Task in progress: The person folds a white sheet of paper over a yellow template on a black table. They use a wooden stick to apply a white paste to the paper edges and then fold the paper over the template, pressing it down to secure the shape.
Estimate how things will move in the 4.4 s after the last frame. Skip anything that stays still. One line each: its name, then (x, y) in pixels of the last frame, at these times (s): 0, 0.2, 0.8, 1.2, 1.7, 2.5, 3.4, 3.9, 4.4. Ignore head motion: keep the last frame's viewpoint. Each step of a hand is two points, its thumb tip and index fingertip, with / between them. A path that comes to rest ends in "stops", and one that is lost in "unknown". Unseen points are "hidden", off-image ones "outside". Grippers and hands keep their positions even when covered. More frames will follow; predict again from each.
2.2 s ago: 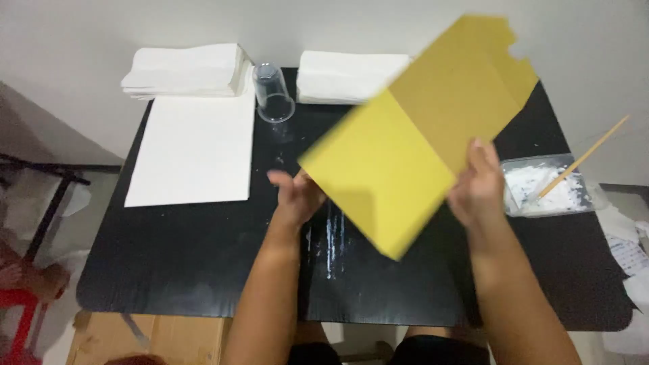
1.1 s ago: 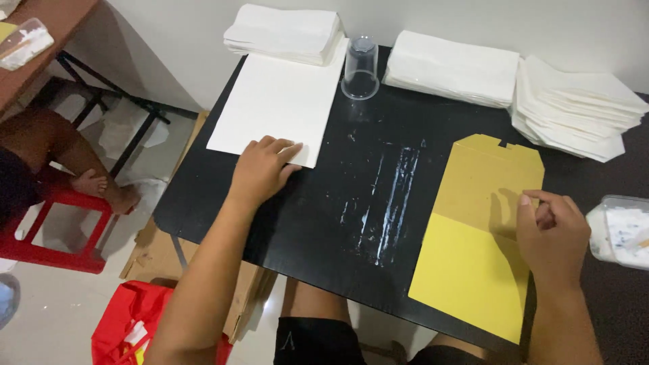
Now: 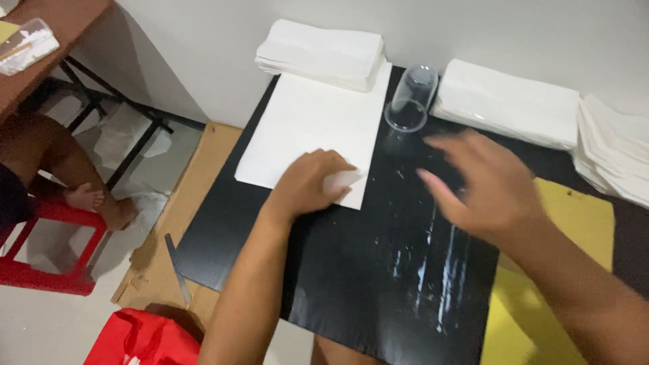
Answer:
white paper sheet: (312, 132) (310, 130) (307, 131) (278, 111) (284, 155) outside outside outside outside
left hand: (350, 187)/(354, 170) (335, 193)/(348, 167) (308, 162)/(330, 145) (283, 148)/(299, 132) (210, 178)/(209, 178) (489, 258)/(473, 237) (525, 324)/(513, 338) outside (518, 323)/(471, 357)
right hand: (425, 178)/(429, 142) (340, 104)/(340, 82) (351, 79)/(344, 80) (347, 80)/(347, 86) (378, 157)/(363, 135) outside outside outside outside

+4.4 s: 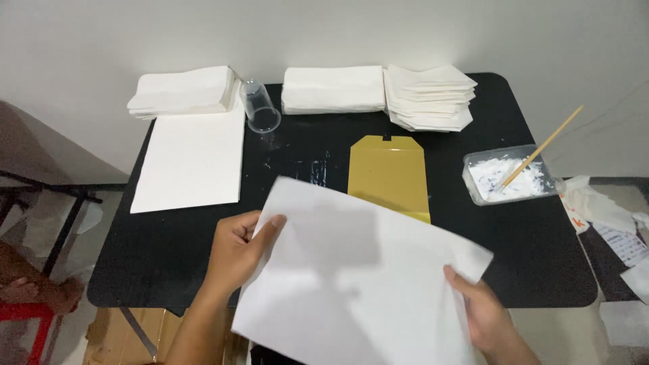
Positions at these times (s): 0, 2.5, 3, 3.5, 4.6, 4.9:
yellow cardboard template: (389, 188) (287, 308) (276, 284) (265, 261) (351, 236) (355, 240)
white paper sheet: (360, 279) (348, 132) (331, 170) (355, 204) (348, 192) (348, 192)
left hand: (279, 217)/(260, 249) outside unknown
right hand: (447, 275)/(436, 264) (365, 44)/(365, 28) (372, 128)/(379, 119) (374, 175)/(393, 136) (397, 175)/(398, 158) (398, 175)/(399, 157)

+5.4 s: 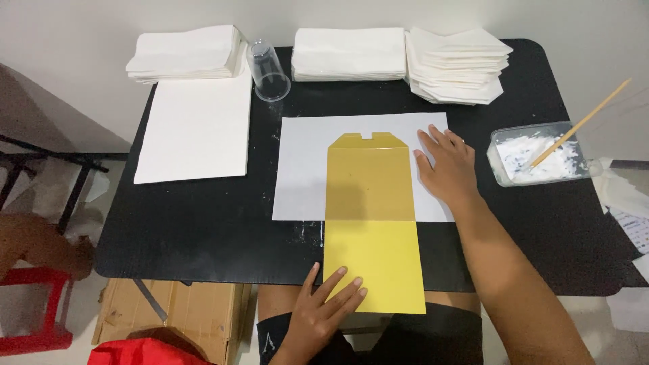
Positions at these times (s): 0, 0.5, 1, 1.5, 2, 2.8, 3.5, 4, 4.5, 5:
white paper sheet: (363, 168) (363, 168) (363, 168) (364, 167) (368, 166) (339, 168) stops
left hand: (350, 301)/(365, 290) (368, 329)/(357, 277) (395, 198)/(380, 152) (396, 197)/(378, 152) (395, 195)/(377, 152) (352, 173)/(367, 150) (377, 179)/(373, 155) (374, 176)/(376, 155) (413, 180)/(410, 157) (414, 158)/(412, 129)
right hand: (419, 152)/(420, 133) (419, 153)/(421, 133) (417, 151)/(421, 134) (419, 150)/(436, 127) (448, 157)/(456, 148) (367, 158)/(366, 136) (392, 159)/(387, 146) (378, 230)/(400, 201) (381, 228)/(401, 200) (383, 229)/(404, 197)

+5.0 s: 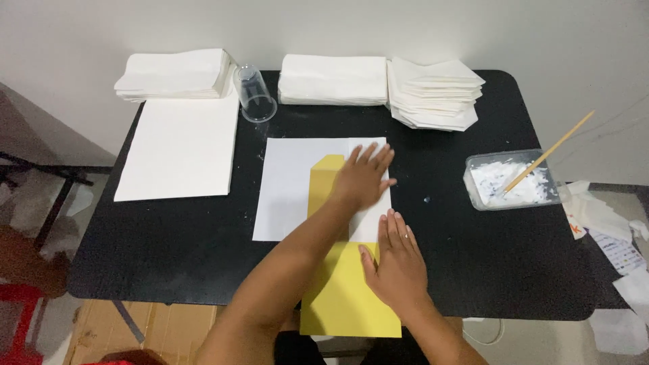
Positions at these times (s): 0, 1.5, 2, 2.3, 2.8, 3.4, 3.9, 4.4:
white paper sheet: (323, 190) (331, 189) (331, 189) (331, 190) (330, 190) (328, 190) (334, 188) (346, 188)
left hand: (394, 180)/(393, 152) (348, 211)/(341, 221) (297, 149)/(273, 139) (292, 146)/(276, 134) (300, 150)/(288, 137) (301, 151)/(292, 135) (291, 177)/(293, 190) (319, 165)/(315, 176)
right hand: (363, 250)/(383, 217) (346, 159)/(351, 141) (344, 158)/(356, 137) stops

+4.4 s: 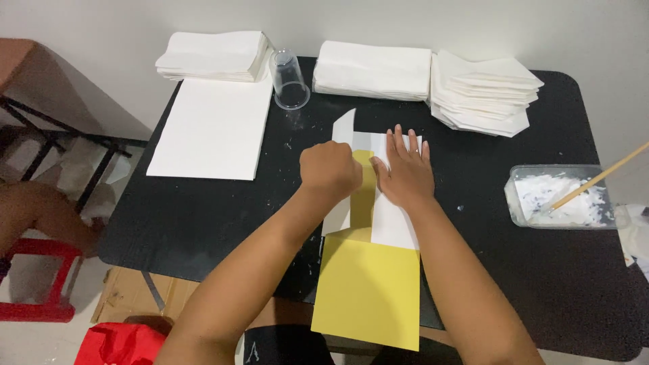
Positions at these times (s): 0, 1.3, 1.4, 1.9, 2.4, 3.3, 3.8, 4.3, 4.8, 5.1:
yellow cardboard template: (371, 244) (371, 244) (371, 244) (371, 244) (371, 244) (371, 244) (370, 262) (417, 279) (427, 286) (422, 288)
white paper sheet: (371, 188) (378, 188) (377, 189) (378, 188) (377, 185) (376, 187) (378, 189) (417, 201) (431, 206) (428, 207)
left hand: (347, 162)/(341, 172) (379, 215)/(384, 185) (380, 214)/(379, 184) (391, 212)/(382, 177) (386, 217)/(373, 181) (389, 218)/(384, 179) (394, 221)/(390, 178) (439, 237)/(430, 190) (451, 240)/(444, 195) (448, 241)/(442, 197)
right hand: (375, 155)/(388, 134) (385, 153)/(392, 132) (385, 153)/(392, 132) (384, 152)/(393, 131) (328, 162)/(335, 147) (387, 236)/(406, 259) (403, 329)/(406, 322) (464, 352)/(466, 336) (464, 345)/(497, 323) (431, 288)/(435, 258)

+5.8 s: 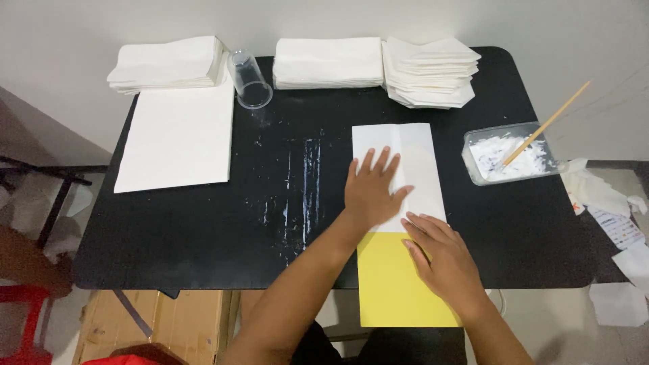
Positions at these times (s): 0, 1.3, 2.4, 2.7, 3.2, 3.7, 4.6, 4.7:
white paper sheet: (398, 177) (398, 177) (399, 183) (400, 183) (394, 183) (372, 182) stops
left hand: (412, 185)/(398, 154) (388, 178)/(364, 144) (381, 263)/(368, 222) (380, 263)/(371, 221) (379, 304)/(380, 276) (365, 252)/(358, 227) (351, 149)/(328, 124) (335, 130)/(301, 111)
right hand: (408, 246)/(405, 222) (409, 242)/(404, 224) (403, 184)/(420, 180) (409, 181)/(414, 179) (366, 164)/(372, 182) (335, 173)/(327, 165) (398, 158)/(400, 141) (400, 162)/(402, 144)

